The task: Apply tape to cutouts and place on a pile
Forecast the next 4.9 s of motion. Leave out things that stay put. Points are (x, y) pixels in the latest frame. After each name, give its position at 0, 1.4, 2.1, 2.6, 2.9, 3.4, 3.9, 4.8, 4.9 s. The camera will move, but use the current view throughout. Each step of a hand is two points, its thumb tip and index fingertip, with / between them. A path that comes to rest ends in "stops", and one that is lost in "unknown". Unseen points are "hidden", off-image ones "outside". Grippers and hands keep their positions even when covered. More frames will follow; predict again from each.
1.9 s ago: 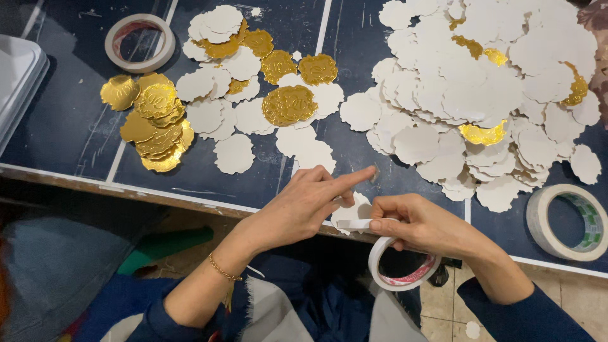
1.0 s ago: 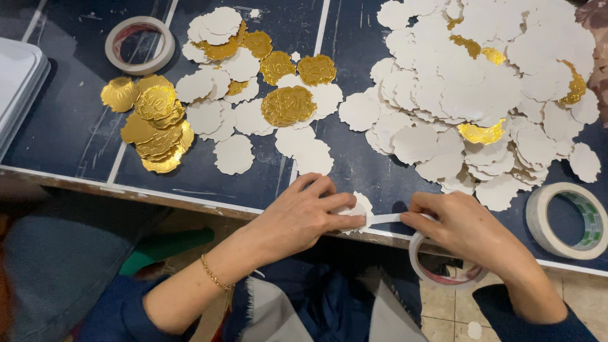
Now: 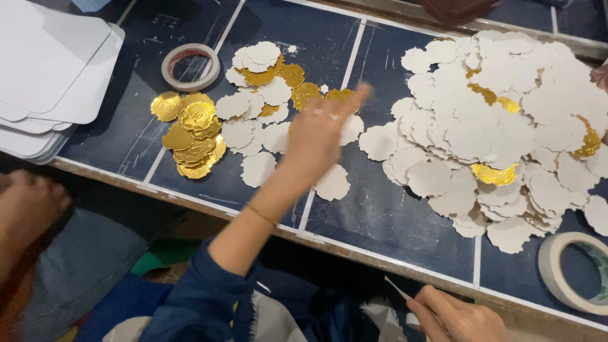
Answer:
white tape roll with red core: hidden (423, 287) (465, 291) hidden hidden hidden hidden (420, 291) (413, 284)
scalloped gold and white cutout: hidden (371, 234) (374, 234) (374, 235) (377, 245) (342, 184) (314, 133) stops
left hand: (324, 136)/(365, 88) (351, 225)/(391, 196) (357, 239)/(395, 210) (367, 254)/(382, 242) (374, 255)/(408, 252) (315, 131)/(339, 80) (302, 125)/(329, 89) (347, 216)/(386, 193) (352, 214)/(383, 195)
right hand: (412, 305)/(428, 317) (394, 243)/(407, 260) (417, 245)/(442, 255) (411, 275)/(415, 280) (412, 312)/(434, 330) (408, 308)/(426, 317) (399, 305)/(417, 315) (397, 253)/(407, 267) (385, 244)/(398, 258)

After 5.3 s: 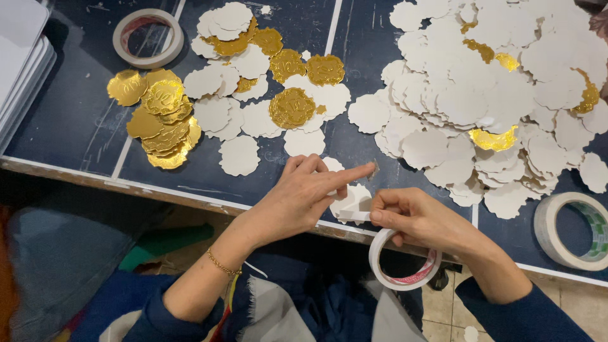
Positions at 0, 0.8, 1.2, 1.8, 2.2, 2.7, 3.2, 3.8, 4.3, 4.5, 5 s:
white tape roll with red core: (405, 256) (451, 265) hidden hidden hidden hidden hidden hidden hidden hidden (452, 288)
scalloped gold and white cutout: (351, 203) (354, 205) (355, 205) (333, 166) (318, 140) (299, 106) (303, 106) (331, 105) (329, 110) (330, 108) (296, 104)
left hand: (334, 191)/(370, 168) (341, 211)/(375, 186) (336, 208)/(365, 209) (358, 167)/(437, 142) (347, 112)/(402, 64) (283, 104)/(314, 52) (284, 108)/(325, 60) (314, 94)/(349, 41) (323, 119)/(321, 53) (307, 110)/(342, 57) (366, 197)/(413, 169)
right hand: (368, 214)/(384, 228) (406, 215)/(436, 231) (396, 266)/(405, 269) (410, 291)/(429, 304) (411, 281)/(430, 297) (401, 276)/(422, 292) (403, 277)/(423, 291) (414, 281)/(431, 294) (413, 278)/(428, 290) (417, 279)/(431, 292) (453, 265)/(458, 281)

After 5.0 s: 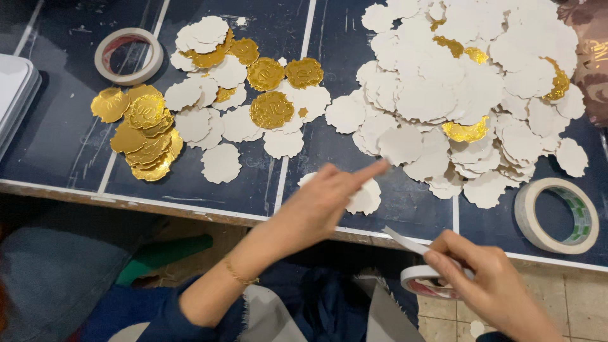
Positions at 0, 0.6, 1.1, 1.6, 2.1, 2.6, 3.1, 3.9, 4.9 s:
white tape roll with red core: (432, 280) (409, 251) (416, 251) (445, 255) hidden hidden hidden hidden (418, 264)
scalloped gold and white cutout: (362, 196) (360, 199) (363, 199) (365, 199) (383, 228) (327, 167) (273, 110) stops
scalloped gold and white cutout: (304, 72) (304, 72) (304, 72) (304, 72) (304, 72) (304, 72) (304, 72) (307, 75) (368, 203)
left hand: (342, 195)/(383, 165) (349, 188)/(381, 159) (351, 210)/(379, 163) (337, 206)/(372, 209) (372, 240)/(410, 235) (314, 105)/(360, 44) (275, 114)/(278, 59) (291, 80)/(310, 20) (349, 196)/(383, 175)
right hand: (431, 257)/(439, 273) (387, 210)/(397, 227) (384, 208)/(398, 218) (403, 209)/(431, 220) (401, 297)/(423, 305) (398, 289)/(417, 296) (392, 277)/(410, 290) (391, 273)/(410, 284) (404, 225)/(414, 244)

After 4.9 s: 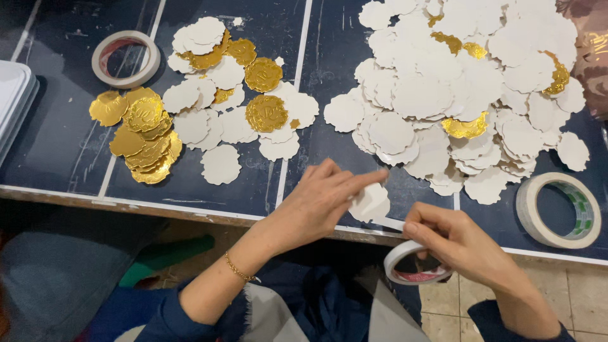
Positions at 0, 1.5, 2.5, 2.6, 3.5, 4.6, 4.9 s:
white tape roll with red core: (420, 262) (451, 256) hidden hidden hidden hidden hidden
scalloped gold and white cutout: (369, 202) (373, 208) (377, 216) (380, 221) (388, 217) (392, 216) (386, 224)
left hand: (349, 196)/(383, 174) (355, 217)/(393, 176) (370, 217)/(403, 206) (369, 245)/(409, 215) (377, 223)/(425, 186) (386, 233)/(430, 186) (384, 257)/(434, 201)
right hand: (406, 223)/(416, 243) (397, 219)/(430, 226) (414, 286)/(429, 296) (414, 285)/(429, 296) (406, 300)/(419, 307) (405, 276)/(406, 276) (402, 283)/(411, 289)

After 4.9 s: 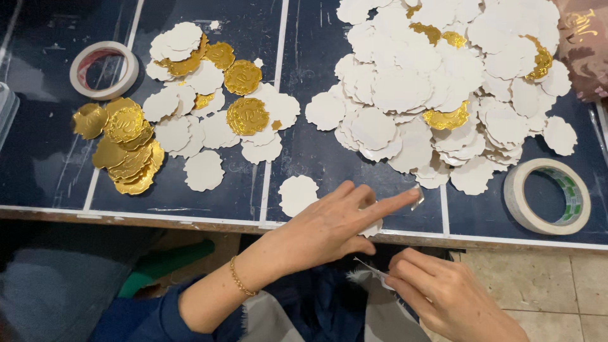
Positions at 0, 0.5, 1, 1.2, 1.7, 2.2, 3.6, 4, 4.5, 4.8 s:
white tape roll with red core: hidden hidden hidden hidden hidden hidden (408, 258) (406, 252) (458, 259) (442, 261)
scalloped gold and white cutout: (369, 219) (366, 218) (364, 217) (366, 218) (357, 227) (362, 220) (356, 209) stops
scalloped gold and white cutout: hidden hidden hidden hidden (363, 204) (343, 100) stops
left hand: (370, 253)/(413, 194) (347, 205)/(399, 182) (332, 215)/(385, 173) (334, 216)/(388, 177) (354, 188)/(364, 129) (345, 212)/(385, 184) (331, 209)/(361, 164) (346, 221)/(368, 168) (344, 214)/(371, 210) (342, 220)/(369, 219)
right hand: (388, 279)/(397, 284) (390, 276)/(398, 280) (389, 275)/(396, 278) (390, 275)/(398, 280) (380, 265)/(383, 265) (386, 255)/(392, 262) (375, 216)/(389, 235) (375, 220)/(390, 225) (414, 215)/(438, 227) (415, 222)/(432, 221)

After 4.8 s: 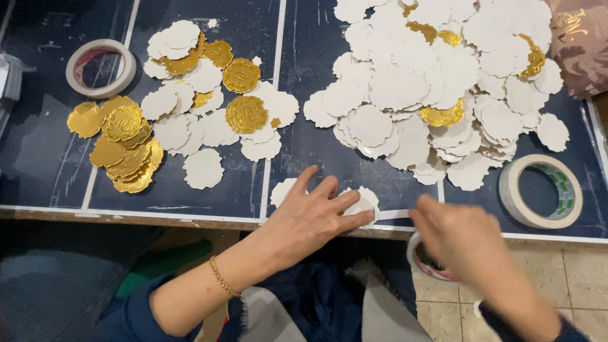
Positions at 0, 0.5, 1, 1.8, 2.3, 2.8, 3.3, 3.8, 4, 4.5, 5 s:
white tape roll with red core: (441, 255) hidden hidden hidden hidden (407, 256) (395, 240) (395, 243) (400, 239) (409, 242) hidden
scalloped gold and white cutout: (360, 206) hidden hidden (246, 113) stops
scalloped gold and white cutout: hidden hidden hidden hidden hidden (337, 194) (336, 201) (337, 202) (339, 203) (340, 202) (345, 211)
left hand: (342, 215)/(369, 213) (358, 215)/(410, 204) (240, 111)/(259, 41) (247, 123)/(227, 57) (297, 159)/(339, 124) (252, 165)/(269, 129) (307, 195)/(334, 152) (321, 204)/(340, 158) (328, 217)/(349, 165) (313, 211)/(343, 209) (339, 246)/(343, 217)
right hand: (414, 216)/(430, 216) (413, 279)/(438, 302) (398, 272)/(420, 286) (391, 275)/(409, 285) (396, 270)/(412, 276) (398, 220)/(403, 238) (360, 202)/(377, 217) (359, 205)/(378, 218) (360, 206)/(375, 211) (364, 206)/(387, 208) (380, 242)/(372, 227)

